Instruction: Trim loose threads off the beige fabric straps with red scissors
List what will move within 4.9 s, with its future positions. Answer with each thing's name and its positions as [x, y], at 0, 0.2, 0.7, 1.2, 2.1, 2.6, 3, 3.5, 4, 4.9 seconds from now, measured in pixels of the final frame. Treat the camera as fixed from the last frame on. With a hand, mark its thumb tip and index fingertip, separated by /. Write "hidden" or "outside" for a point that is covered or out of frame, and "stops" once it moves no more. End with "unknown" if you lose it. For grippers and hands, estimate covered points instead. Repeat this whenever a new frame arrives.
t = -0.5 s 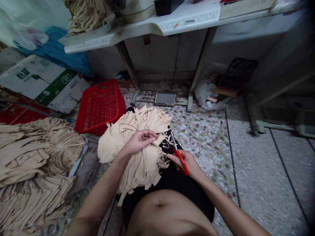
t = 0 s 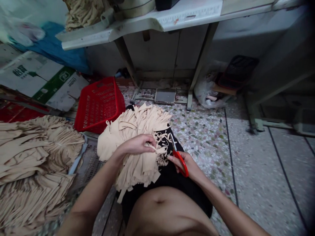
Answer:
red scissors: [177, 155] [184, 149] [182, 145] [178, 133] [176, 151] [178, 152] [175, 152] [175, 152] [175, 154] [176, 158]
left hand: [156, 152]/[157, 149] [159, 144]/[157, 137] [153, 129]/[150, 128] [163, 145]/[159, 143] [164, 136]/[161, 136] [162, 136]/[159, 134] [162, 137]/[160, 136] [163, 138]/[159, 139] [164, 140]/[162, 141] [166, 152]/[165, 152]
right hand: [168, 156]/[176, 164] [174, 149]/[180, 162] [169, 148]/[178, 153] [161, 140]/[170, 136] [167, 151]/[177, 154] [171, 155]/[176, 160] [167, 155]/[175, 159] [168, 158]/[179, 160] [167, 157]/[177, 160] [168, 162]/[179, 165]

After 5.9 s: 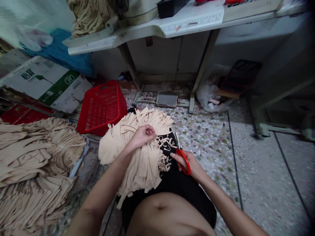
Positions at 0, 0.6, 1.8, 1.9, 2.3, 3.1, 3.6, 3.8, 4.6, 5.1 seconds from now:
red scissors: [181, 153] [180, 155] [177, 161] [177, 159] [176, 160] [177, 163] [180, 149] [171, 134] [184, 121] [158, 121]
left hand: [155, 134]/[153, 131] [152, 134]/[151, 133] [164, 143]/[162, 141] [165, 144]/[163, 142] [166, 142]/[164, 143] [166, 150]/[163, 153] [164, 186]/[162, 185] [157, 183]/[162, 171] [152, 146]/[153, 148] [145, 136]/[145, 135]
right hand: [171, 154]/[179, 162] [169, 157]/[179, 164] [171, 163]/[176, 169] [169, 161]/[176, 168] [168, 163]/[177, 168] [168, 169]/[180, 172] [169, 151]/[174, 156] [162, 137]/[167, 139] [170, 122]/[176, 124] [151, 125]/[157, 125]

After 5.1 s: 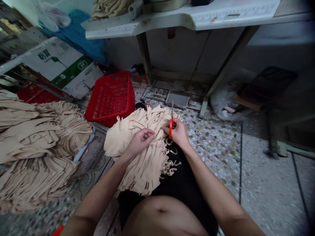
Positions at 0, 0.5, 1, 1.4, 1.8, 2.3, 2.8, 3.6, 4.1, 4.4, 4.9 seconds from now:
red scissors: [171, 123] [184, 124] [200, 126] [191, 161] [189, 163] [189, 166] [191, 168] [190, 175] [187, 179] [187, 182] [189, 182]
bundle of beige fabric straps: [141, 144] [141, 145] [142, 145] [145, 146] [146, 147] [145, 146] [149, 146] [147, 147] stops
left hand: [156, 137]/[156, 135] [161, 144]/[163, 141] [172, 138]/[169, 135] [179, 139]/[174, 139] [183, 144]/[179, 143] [182, 147]/[178, 146] [190, 156]/[183, 156] [185, 160]/[181, 161] [178, 168]/[172, 169] stops
right hand: [163, 126]/[169, 127] [168, 127]/[174, 128] [184, 130]/[188, 131] [182, 162]/[188, 167] [181, 163]/[186, 169] [180, 168]/[188, 174] [182, 169]/[189, 175] [179, 175]/[189, 180] [177, 183]/[190, 186] [176, 183]/[186, 185] [181, 183]/[186, 187]

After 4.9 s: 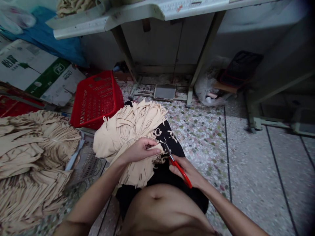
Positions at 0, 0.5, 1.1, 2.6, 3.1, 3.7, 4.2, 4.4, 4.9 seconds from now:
red scissors: [176, 165] [174, 165] [172, 165] [168, 108] [176, 145] [169, 156] [170, 157] [171, 160] [171, 161]
left hand: [162, 152]/[159, 155] [162, 154]/[157, 158] [163, 151]/[162, 155] [147, 133]/[145, 126] [156, 135]/[153, 135] [159, 141]/[158, 142] [160, 141]/[160, 142] [161, 143]/[159, 144] [163, 150]/[161, 151]
right hand: [168, 167]/[174, 170] [164, 168]/[176, 171] [164, 166]/[170, 170] [151, 115]/[160, 115] [168, 145]/[172, 154] [163, 157]/[168, 165] [161, 161]/[170, 166] [165, 163]/[170, 168] [162, 165]/[172, 168]

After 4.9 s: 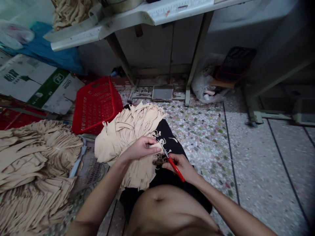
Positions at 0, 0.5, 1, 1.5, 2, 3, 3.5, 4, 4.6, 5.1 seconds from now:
red scissors: [171, 161] [178, 139] [169, 121] [176, 123] [178, 146] [172, 151] [172, 151] [173, 154] [177, 148] [175, 146]
left hand: [162, 150]/[160, 152] [149, 153]/[149, 154] [150, 137]/[149, 136] [150, 130]/[146, 128] [157, 134]/[154, 132] [161, 133]/[160, 133] [162, 137]/[161, 137] [166, 145]/[162, 148] [158, 161]/[160, 157] [151, 130]/[151, 129]
right hand: [162, 165]/[172, 168] [166, 143]/[173, 145] [157, 125]/[164, 125] [162, 128]/[168, 128] [171, 145]/[175, 151] [166, 152]/[172, 159] [164, 154]/[174, 160] [166, 156]/[174, 161] [166, 151]/[175, 155] [164, 150]/[172, 154]

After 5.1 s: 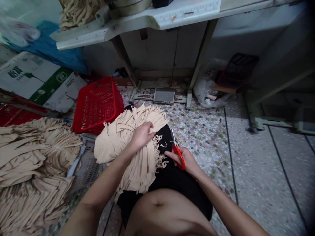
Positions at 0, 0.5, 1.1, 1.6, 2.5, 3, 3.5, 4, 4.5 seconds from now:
red scissors: [176, 150] [177, 153] [182, 148] [181, 157] [179, 161] [179, 161] [183, 156] [178, 151] [177, 154]
left hand: [153, 133]/[153, 132] [154, 137]/[155, 134] [163, 141]/[161, 139] [164, 137]/[165, 136] [167, 145]/[165, 146] [170, 150]/[167, 152] [162, 177]/[166, 172] [153, 131]/[151, 130] [155, 136]/[153, 134]
right hand: [166, 154]/[174, 158] [166, 156]/[174, 160] [171, 149]/[179, 158] [172, 159]/[177, 163] [171, 164]/[179, 168] [169, 163]/[179, 166] [175, 154]/[183, 166] [168, 152]/[177, 161] [168, 155]/[176, 163]

